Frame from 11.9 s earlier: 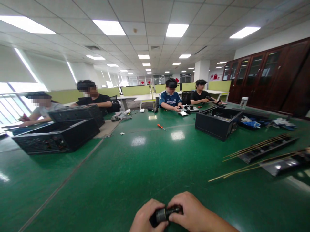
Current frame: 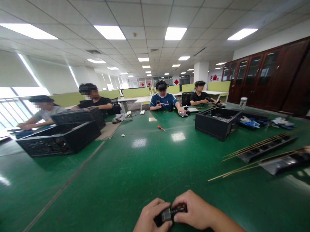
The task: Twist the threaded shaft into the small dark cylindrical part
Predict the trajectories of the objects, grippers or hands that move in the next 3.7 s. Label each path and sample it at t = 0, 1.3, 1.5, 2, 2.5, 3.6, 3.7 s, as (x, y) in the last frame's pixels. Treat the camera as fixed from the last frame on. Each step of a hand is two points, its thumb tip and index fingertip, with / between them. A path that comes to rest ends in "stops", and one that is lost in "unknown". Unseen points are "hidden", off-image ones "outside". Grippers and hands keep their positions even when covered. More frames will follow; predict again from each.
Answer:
left hand: (168, 224)/(174, 209) (168, 224)/(173, 210) (168, 224)/(174, 209) (166, 224)/(172, 209) (167, 219)/(171, 205) (166, 216)/(170, 204) (166, 217)/(170, 204)
right hand: (177, 222)/(171, 216) (177, 220)/(174, 215) (178, 220)/(174, 214) (179, 218)/(175, 213) (180, 215)/(177, 212) (182, 211)/(179, 208) (182, 210)/(179, 207)

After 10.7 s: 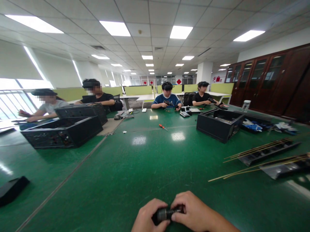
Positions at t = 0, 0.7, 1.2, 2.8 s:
right hand: (174, 220)/(170, 216) (174, 220)/(171, 216) (176, 219)/(173, 214) (179, 215)/(176, 211)

